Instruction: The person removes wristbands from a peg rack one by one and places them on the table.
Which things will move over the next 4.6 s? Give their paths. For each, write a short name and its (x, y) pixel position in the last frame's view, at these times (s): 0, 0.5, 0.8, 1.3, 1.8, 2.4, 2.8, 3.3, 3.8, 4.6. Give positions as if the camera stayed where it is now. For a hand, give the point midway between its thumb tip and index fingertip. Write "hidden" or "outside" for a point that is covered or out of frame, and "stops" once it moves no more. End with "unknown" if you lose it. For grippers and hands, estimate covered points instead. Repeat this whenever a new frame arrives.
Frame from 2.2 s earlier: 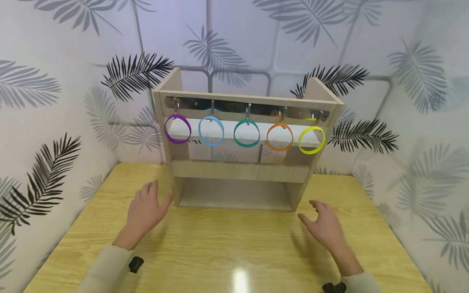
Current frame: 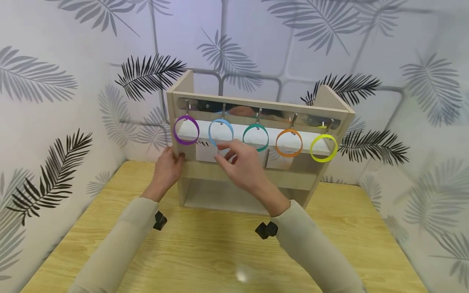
purple wristband: (186, 130) (186, 130) (186, 130) (187, 130) (186, 133) (182, 143) (194, 154) (211, 174) (215, 197) (213, 218)
right hand: (218, 151) (204, 135) (199, 129) (198, 126) (198, 128) (198, 129) (208, 144) (222, 163) (224, 183) (222, 202)

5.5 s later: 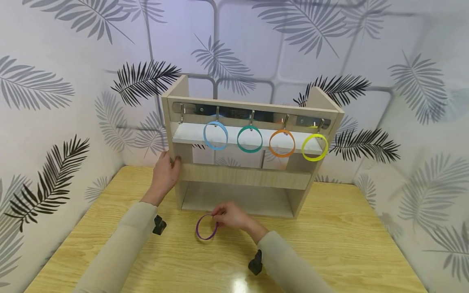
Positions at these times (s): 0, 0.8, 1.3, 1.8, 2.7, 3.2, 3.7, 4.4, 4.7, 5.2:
right hand: (216, 212) (213, 214) (211, 216) (211, 215) (221, 202) (225, 188) (229, 170) (229, 143) (227, 135) (225, 132)

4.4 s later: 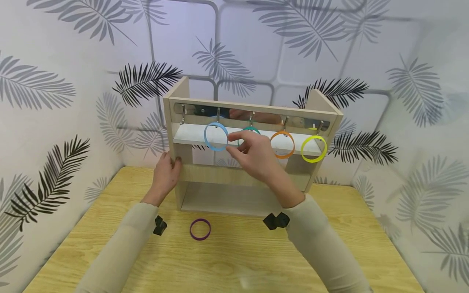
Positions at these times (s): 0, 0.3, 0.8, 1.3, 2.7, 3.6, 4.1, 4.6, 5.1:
light blue wristband: (216, 137) (216, 137) (217, 137) (216, 137) (221, 171) (232, 202) (233, 208) (232, 215) (230, 221)
right hand: (229, 144) (228, 136) (225, 133) (224, 134) (229, 159) (235, 189) (236, 194) (235, 201) (234, 206)

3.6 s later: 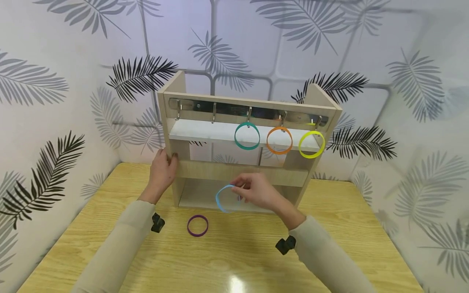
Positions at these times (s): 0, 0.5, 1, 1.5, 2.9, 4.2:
light blue wristband: (229, 199) (230, 205) (229, 212) (228, 218) (223, 224) (224, 226)
right hand: (233, 185) (233, 191) (233, 198) (232, 203) (229, 211) (232, 214)

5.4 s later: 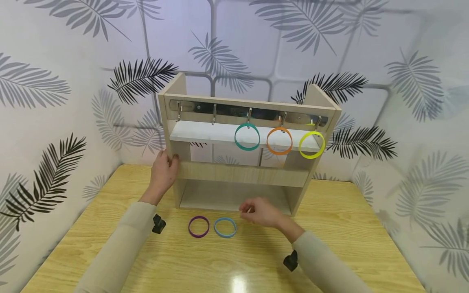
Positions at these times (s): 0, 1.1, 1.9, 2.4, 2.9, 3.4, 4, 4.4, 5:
right hand: (241, 209) (241, 203) (244, 201) (245, 203) (249, 189) (254, 154) (253, 135) (250, 131) (249, 129)

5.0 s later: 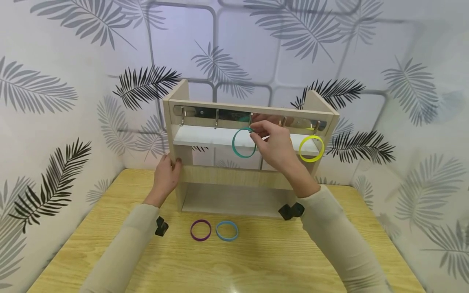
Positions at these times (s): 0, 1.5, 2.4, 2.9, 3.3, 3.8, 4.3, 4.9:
teal wristband: (245, 143) (250, 194) (249, 204) (251, 212) (251, 215) (253, 219) (253, 221) (254, 224)
right hand: (250, 133) (252, 183) (252, 191) (252, 198) (253, 201) (254, 204) (255, 205) (255, 208)

